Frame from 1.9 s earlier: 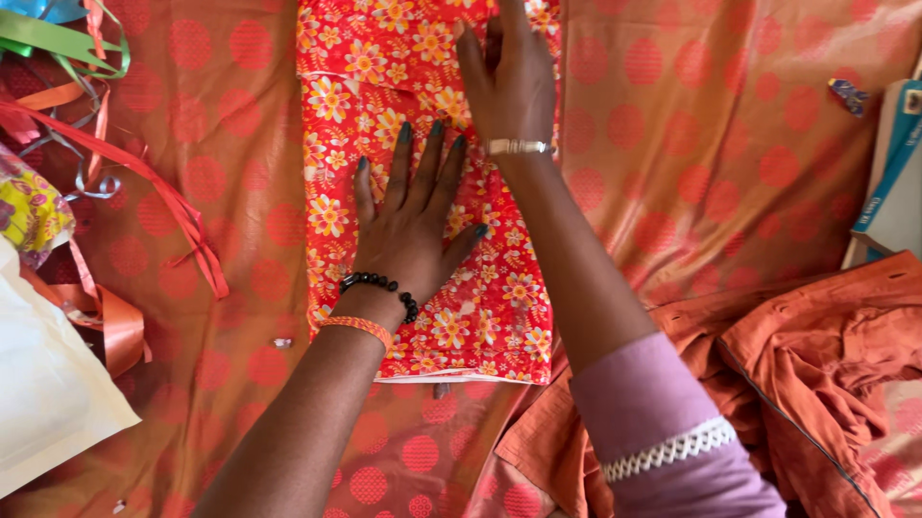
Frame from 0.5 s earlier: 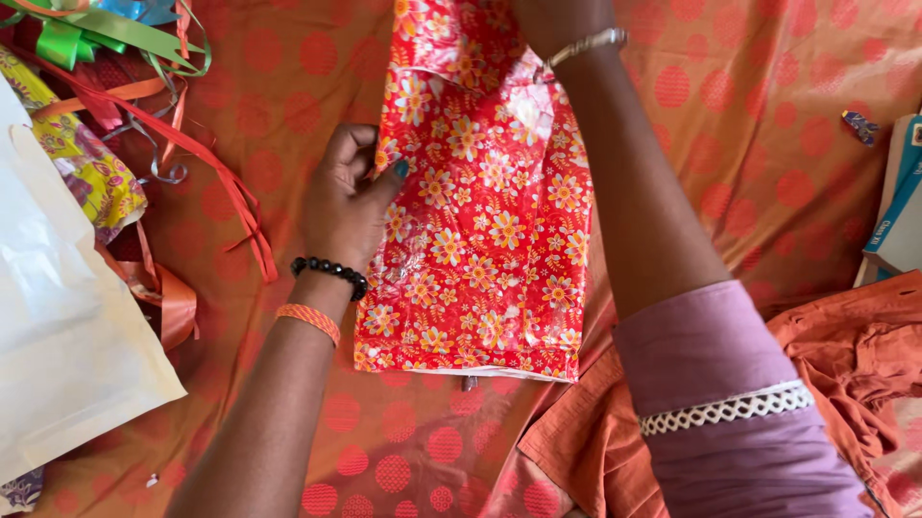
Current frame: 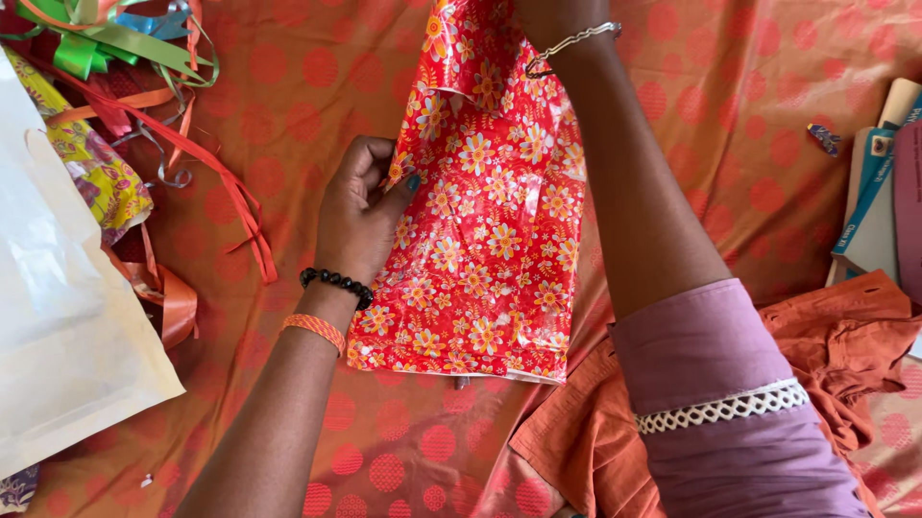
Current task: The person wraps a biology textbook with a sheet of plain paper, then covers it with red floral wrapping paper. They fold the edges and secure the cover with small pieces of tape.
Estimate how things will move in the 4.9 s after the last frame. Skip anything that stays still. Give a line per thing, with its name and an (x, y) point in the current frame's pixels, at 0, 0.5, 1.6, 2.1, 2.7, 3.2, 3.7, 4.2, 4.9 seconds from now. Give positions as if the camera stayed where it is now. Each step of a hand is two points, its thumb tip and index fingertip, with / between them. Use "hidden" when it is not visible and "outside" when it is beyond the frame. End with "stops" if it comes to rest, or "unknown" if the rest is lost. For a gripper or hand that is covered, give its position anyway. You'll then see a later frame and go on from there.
book in red floral wrapping paper: (478, 180) (466, 193) (483, 195) (480, 195) (451, 174) (471, 182) (447, 185) (461, 156) (501, 144)
left hand: (416, 180)/(406, 158) (385, 182)/(374, 158) (465, 241)/(446, 178) (411, 183)/(383, 137) (459, 140)/(446, 69) (330, 201)/(313, 177) (317, 245)/(314, 277) (319, 188)/(311, 193) (431, 229)/(435, 200)

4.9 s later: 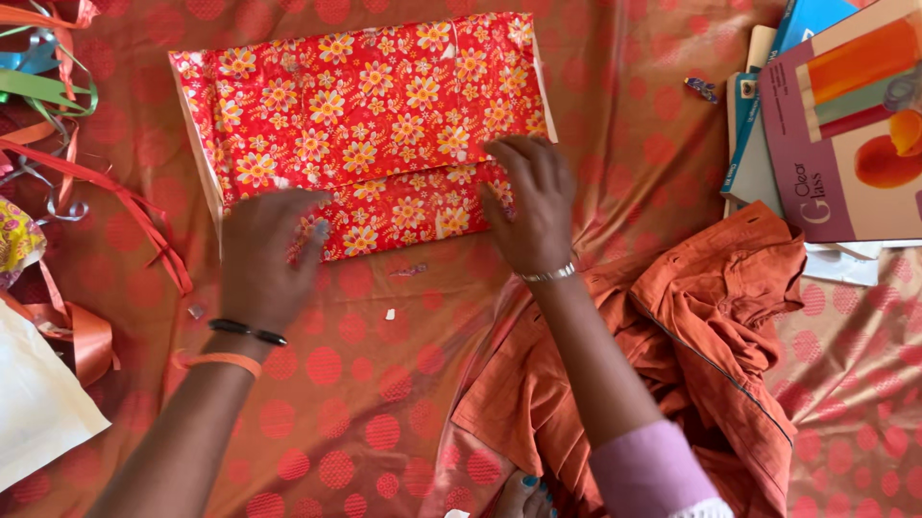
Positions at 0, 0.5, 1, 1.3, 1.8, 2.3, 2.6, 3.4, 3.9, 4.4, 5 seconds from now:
left hand: (323, 229)/(321, 201) (392, 268)/(378, 204) (405, 246)/(386, 181) (412, 230)/(385, 173) (351, 224)/(347, 180) (289, 201)/(208, 131) (355, 211)/(320, 147) (369, 230)/(347, 168) (388, 238)/(358, 172) stops
right hand: (481, 185)/(491, 144) (435, 175)/(418, 136) (433, 162)/(417, 138) (438, 171)/(421, 151) (436, 172)/(423, 157) (436, 172)/(423, 157) (434, 172)/(421, 157) (431, 175)/(418, 160) (432, 174)/(420, 162) (436, 188)/(420, 166) (352, 154)/(370, 82)

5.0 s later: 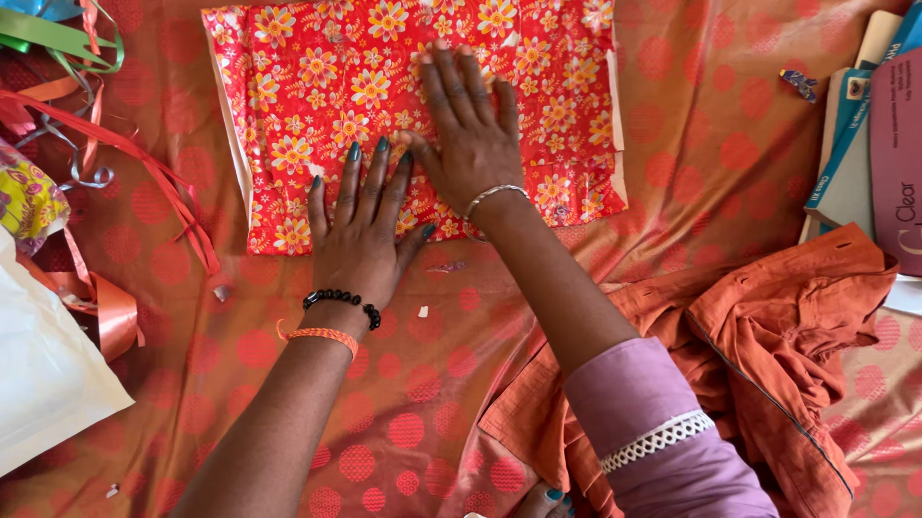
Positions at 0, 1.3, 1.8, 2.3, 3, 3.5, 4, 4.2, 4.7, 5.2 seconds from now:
book in red floral wrapping paper: (425, 115) (425, 115) (425, 115) (425, 130) (439, 135) (436, 130) stops
left hand: (428, 227)/(402, 157) (449, 205)/(447, 143) (437, 198)/(447, 159) (429, 166)/(430, 145) (431, 144)/(434, 140) (432, 154)/(436, 147) (460, 183)/(451, 128) (463, 196)/(463, 140) (473, 225)/(457, 149) (482, 235)/(458, 148)
right hand: (401, 133)/(429, 55) (474, 212)/(527, 116) (495, 185)/(529, 118) (519, 193)/(533, 143) (477, 202)/(496, 140) (474, 196)/(498, 151) (475, 196)/(498, 169) (475, 197)/(497, 169) (484, 202)/(506, 169) (580, 173)/(585, 145)

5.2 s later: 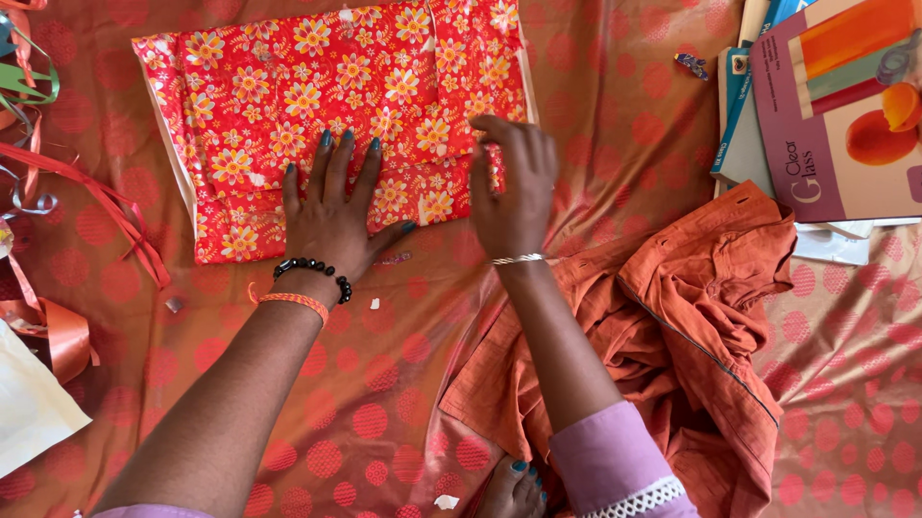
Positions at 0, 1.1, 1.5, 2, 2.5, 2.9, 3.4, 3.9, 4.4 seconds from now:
left hand: (411, 223)/(374, 144) (260, 80)/(234, 57) (262, 79)/(241, 57) (253, 64)/(243, 66) (245, 62)/(236, 52) (244, 64)/(236, 50) (253, 59)/(239, 58) (244, 53)/(234, 44) (245, 53)/(232, 44)
right hand: (481, 149)/(478, 122) (383, 147)/(368, 104) stops

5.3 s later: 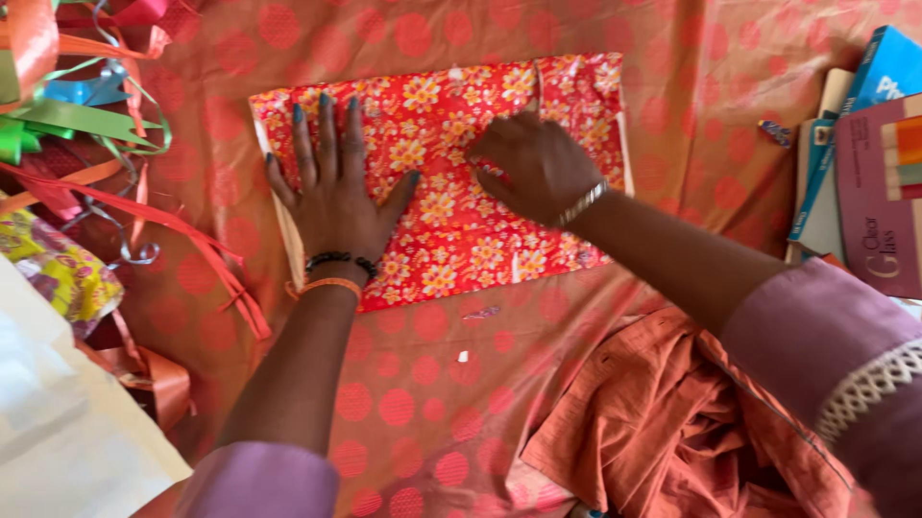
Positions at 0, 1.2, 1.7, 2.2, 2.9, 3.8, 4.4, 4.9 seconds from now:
right hand: (478, 177)/(470, 153) (388, 110)/(380, 100) (387, 105)/(383, 94) (387, 108)/(376, 97) (394, 105)/(383, 94) (387, 101)/(392, 92) (393, 103)/(390, 80) (385, 111)/(398, 103)

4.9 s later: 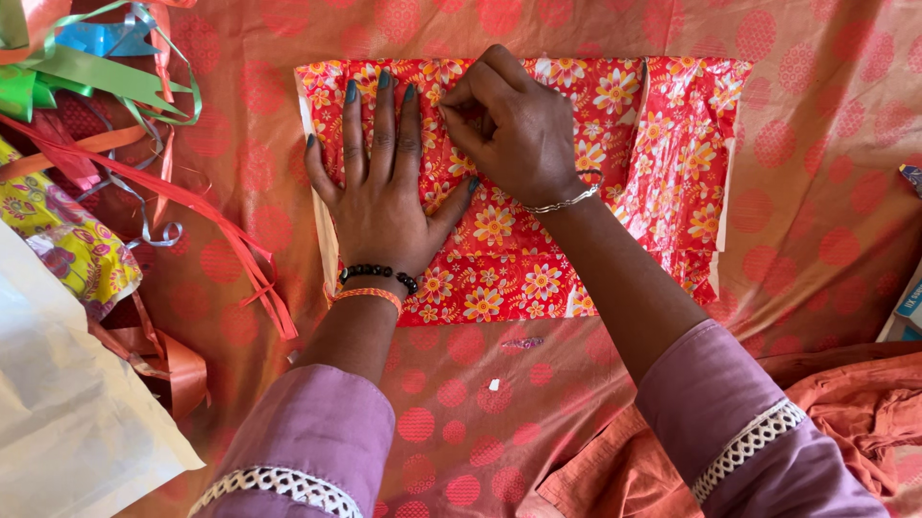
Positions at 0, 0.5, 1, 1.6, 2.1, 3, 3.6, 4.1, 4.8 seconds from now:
right hand: (443, 108)/(460, 103) (447, 114)/(461, 109) (454, 127)/(468, 122) (450, 99)/(455, 83) (479, 116)/(455, 114) (442, 139)/(451, 92) (443, 118)/(442, 81) (435, 128)/(437, 87) (430, 123)/(433, 84)

